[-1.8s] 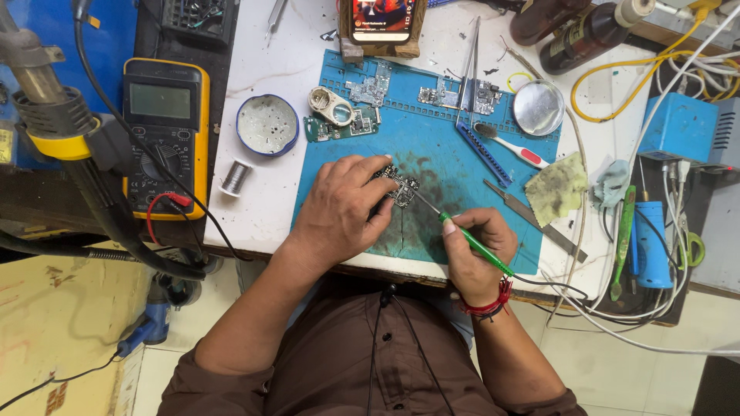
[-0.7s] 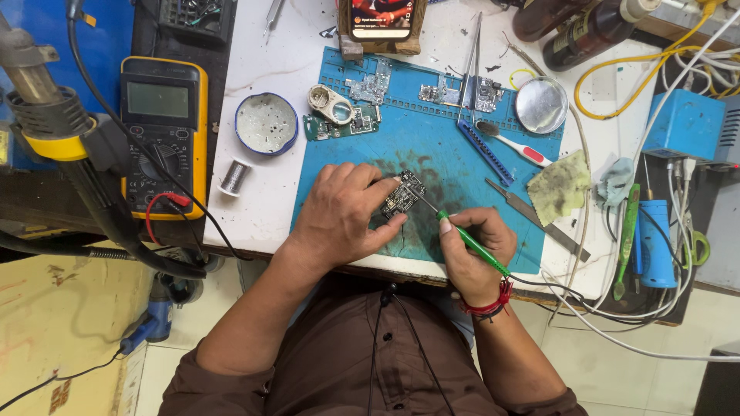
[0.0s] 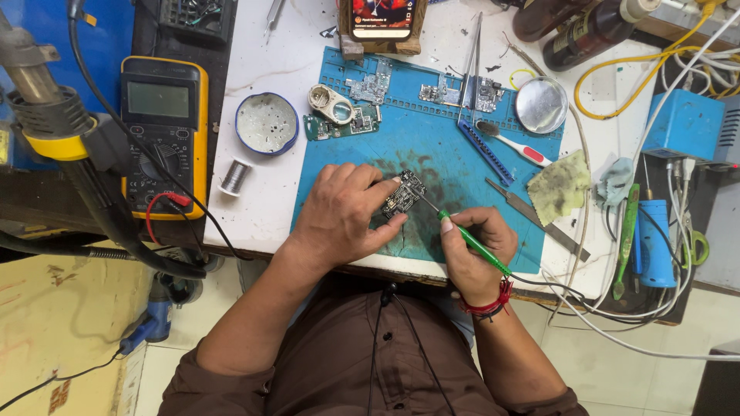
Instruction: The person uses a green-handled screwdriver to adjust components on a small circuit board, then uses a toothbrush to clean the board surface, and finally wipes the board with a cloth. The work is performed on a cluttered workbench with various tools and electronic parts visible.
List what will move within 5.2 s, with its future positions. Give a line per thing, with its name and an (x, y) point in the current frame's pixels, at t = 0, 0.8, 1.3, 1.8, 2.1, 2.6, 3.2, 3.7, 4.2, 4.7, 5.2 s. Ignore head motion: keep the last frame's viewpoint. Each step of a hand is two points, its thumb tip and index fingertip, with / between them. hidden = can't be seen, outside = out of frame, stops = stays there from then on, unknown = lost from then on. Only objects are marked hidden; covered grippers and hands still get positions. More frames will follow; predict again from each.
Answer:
green-handled soldering tool: (471, 240) (471, 241) (470, 239) (470, 240) (471, 239) (471, 239) (487, 122) (503, 107) (471, 222) (485, 214) (477, 215)
metal tweezers: (472, 65) (472, 65) (472, 65) (472, 65) (472, 65) (472, 65) (472, 65) (472, 56) (369, 203) (211, 147) (214, 132)
left hand: (401, 219)/(395, 184) (401, 220)/(395, 184) (401, 220)/(395, 184) (401, 220)/(395, 184) (401, 220)/(395, 184) (400, 220)/(394, 184) (401, 224)/(392, 188) (395, 212)/(385, 181) (396, 216)/(402, 185) (247, 136)/(232, 119) (249, 116)/(238, 106)
right hand: (450, 220)/(456, 221) (449, 220)/(456, 220) (447, 219)/(455, 219) (448, 219)/(454, 218) (447, 218)/(454, 218) (448, 221)/(454, 220) (459, 114)/(484, 90) (494, 82)/(505, 76) (439, 207)/(462, 202) (453, 211)/(474, 191) (446, 209)/(464, 191)

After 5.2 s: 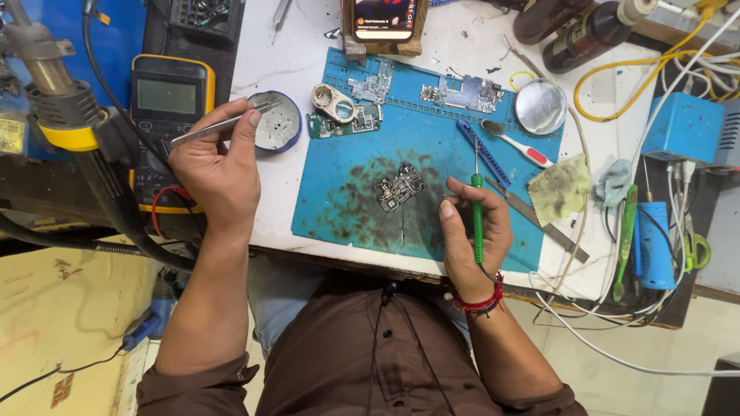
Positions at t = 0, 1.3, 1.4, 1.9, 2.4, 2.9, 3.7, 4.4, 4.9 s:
green-handled soldering tool: (478, 214) (479, 215) (483, 213) (475, 226) (471, 233) stops
metal tweezers: (222, 125) (213, 125) (217, 131) (350, 169) (362, 170) stops
left hand: (257, 111)/(246, 101) (249, 110)/(240, 103) (252, 117)/(245, 111) (380, 170)/(378, 164) stops
right hand: (448, 208)/(465, 190) (462, 205)/(469, 190) (478, 210)/(476, 183) (457, 210)/(463, 198) (447, 211)/(456, 210) stops

